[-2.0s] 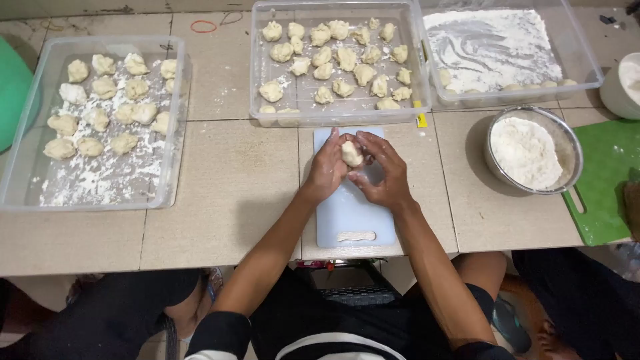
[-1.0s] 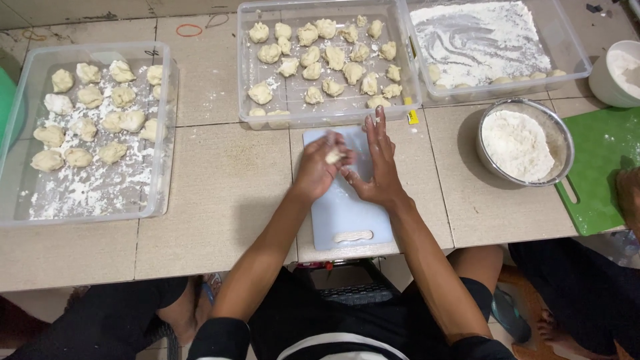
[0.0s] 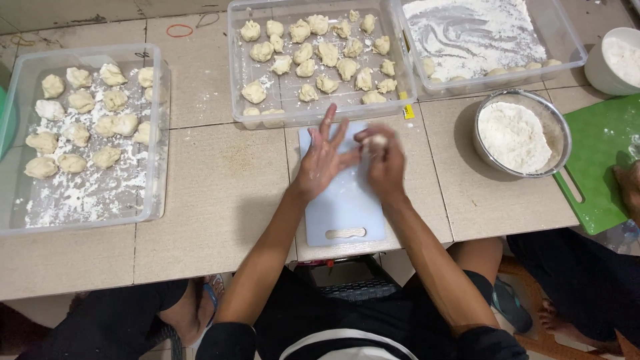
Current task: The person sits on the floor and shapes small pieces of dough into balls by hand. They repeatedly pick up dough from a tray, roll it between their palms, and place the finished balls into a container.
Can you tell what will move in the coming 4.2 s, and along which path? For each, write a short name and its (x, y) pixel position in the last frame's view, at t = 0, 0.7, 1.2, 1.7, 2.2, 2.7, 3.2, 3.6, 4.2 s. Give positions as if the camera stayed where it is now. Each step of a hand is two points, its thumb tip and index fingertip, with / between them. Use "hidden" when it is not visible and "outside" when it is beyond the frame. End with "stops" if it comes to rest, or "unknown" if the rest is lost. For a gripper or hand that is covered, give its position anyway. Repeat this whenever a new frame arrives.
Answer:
small piece of pale dough: (377, 143) (349, 140) (366, 156) (367, 154) (361, 163) (335, 150) (332, 203) (332, 203) (347, 161)
left hand: (310, 128)/(335, 105) (306, 124)/(324, 119) (312, 126)/(320, 113) (312, 126)/(320, 116) (313, 126)/(321, 118) (316, 125)/(324, 118) (352, 161)/(354, 131) (331, 158)/(333, 120) (355, 143)/(367, 148)
right hand: (375, 139)/(366, 132) (368, 133)/(347, 123) (378, 119)/(360, 155) (405, 121)/(374, 155) (364, 131)/(366, 162) (337, 148)/(342, 126) (346, 145)/(344, 148) (331, 216)/(321, 185) (334, 166)/(353, 154)

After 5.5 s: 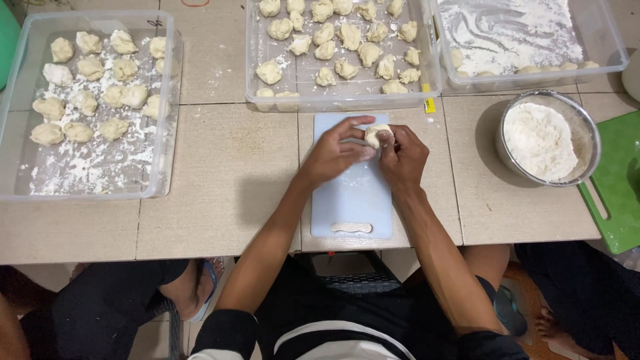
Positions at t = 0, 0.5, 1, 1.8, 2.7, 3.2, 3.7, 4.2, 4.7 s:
small piece of pale dough: (378, 135) (356, 135) (408, 136) (544, 101) (349, 129) (355, 131) (348, 131) (379, 146) (364, 140)
left hand: (369, 155)/(370, 117) (351, 132)/(360, 130) (365, 141)/(371, 118) (336, 119)/(356, 117) (336, 129)/(345, 108) (354, 133)/(355, 115) (345, 132)/(350, 132) (364, 156)/(377, 142) (369, 154)/(362, 136)
right hand: (384, 129)/(381, 133) (361, 147)/(365, 138) (409, 132)/(419, 116) (550, 112)/(549, 85) (370, 114)/(344, 117) (352, 135)/(355, 122) (352, 155)/(348, 115) (410, 116)/(367, 144) (376, 143)/(354, 100)

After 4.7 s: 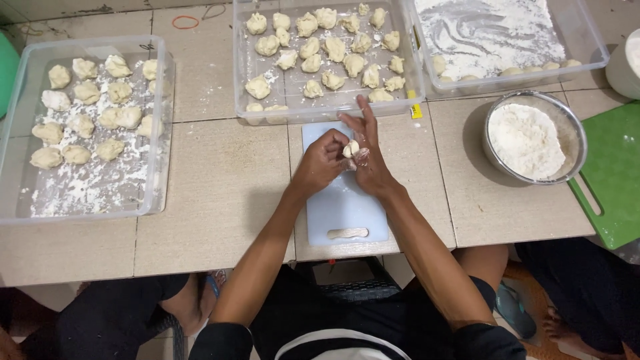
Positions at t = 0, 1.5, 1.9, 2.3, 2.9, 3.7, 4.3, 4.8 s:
small piece of pale dough: (351, 149) (331, 146) (348, 145) (347, 145) (349, 147) (335, 144) (348, 146) (330, 145)
left hand: (358, 162)/(352, 145) (328, 131)/(343, 134) (340, 136)/(352, 124) (342, 141)/(345, 138) (343, 150)/(340, 129) (334, 143)/(340, 131) (348, 166)/(352, 129) (332, 140)/(342, 140)
right hand: (361, 151)/(339, 111) (331, 157)/(327, 130) (350, 139)/(344, 140) (350, 148)/(341, 119) (360, 139)/(334, 123) (348, 143)/(338, 118) (356, 136)/(355, 127) (348, 141)/(341, 133)

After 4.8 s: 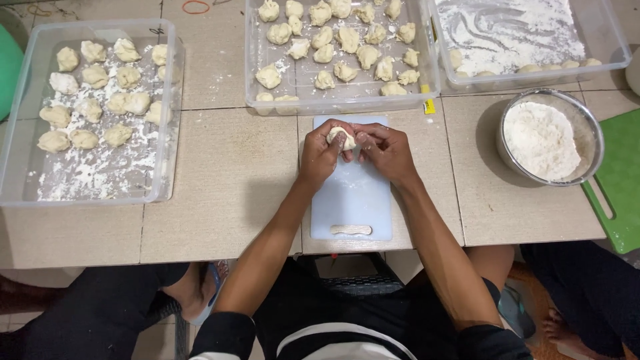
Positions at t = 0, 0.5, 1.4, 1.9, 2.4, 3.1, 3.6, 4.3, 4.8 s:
small piece of pale dough: (341, 138) (364, 140) (354, 144) (373, 136) (361, 154) (339, 131) (354, 138) (345, 136) (363, 137)
left hand: (343, 132)/(354, 133) (352, 129)/(376, 119) (353, 134)/(360, 132) (353, 128)/(371, 122) (361, 166)/(373, 133) (342, 124)/(341, 99) (354, 132)/(368, 115) (342, 120)/(349, 115) (363, 138)/(368, 115)
right hand: (359, 134)/(352, 126) (364, 143)/(362, 129) (368, 138)/(346, 129) (377, 126)/(372, 147) (356, 151)/(355, 138) (349, 158)/(359, 116) (365, 129)/(364, 133) (348, 148)/(352, 117) (371, 125)/(373, 125)

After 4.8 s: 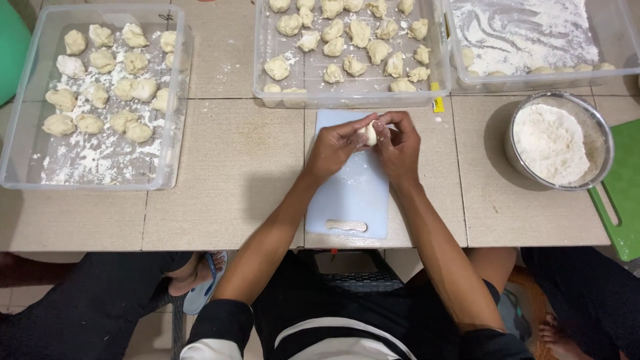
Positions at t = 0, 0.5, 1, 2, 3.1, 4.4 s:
small piece of pale dough: (369, 134) (372, 131) (368, 150) (368, 195) (365, 201) (380, 189)
left hand: (369, 134)/(375, 112) (363, 128)/(375, 130) (327, 122)/(352, 90) (288, 174)/(330, 118) (320, 205)/(312, 98) (314, 152)/(311, 83)
right hand: (378, 122)/(380, 122) (364, 135)/(364, 118) (350, 144)/(351, 120) (437, 200)/(381, 112) (377, 184)/(385, 121) (428, 201)/(393, 107)

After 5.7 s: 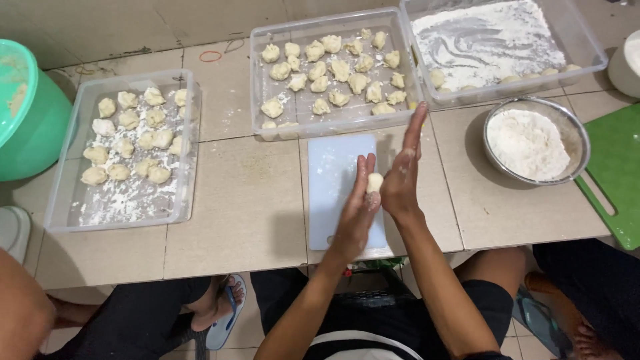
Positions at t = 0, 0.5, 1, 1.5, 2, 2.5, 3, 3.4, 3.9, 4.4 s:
small piece of pale dough: (375, 183) (350, 173) (352, 171) (349, 167) (353, 168) (356, 163) (351, 164) (345, 168) stops
left hand: (379, 193)/(360, 156) (343, 166)/(353, 160) (352, 176)/(347, 158) (344, 173)/(346, 152) (348, 173)/(348, 152) (335, 162)/(343, 150) (341, 168)/(346, 153) (324, 160)/(344, 148) (335, 165)/(350, 160) (340, 163)/(354, 160)
right hand: (413, 157)/(423, 108) (344, 187)/(349, 160) (346, 183)/(357, 160) (350, 177)/(356, 163) (363, 167)/(363, 160) (353, 176)/(356, 151) (348, 185)/(351, 148) (349, 181)/(343, 155) (341, 182)/(331, 165) (352, 183)/(344, 161)

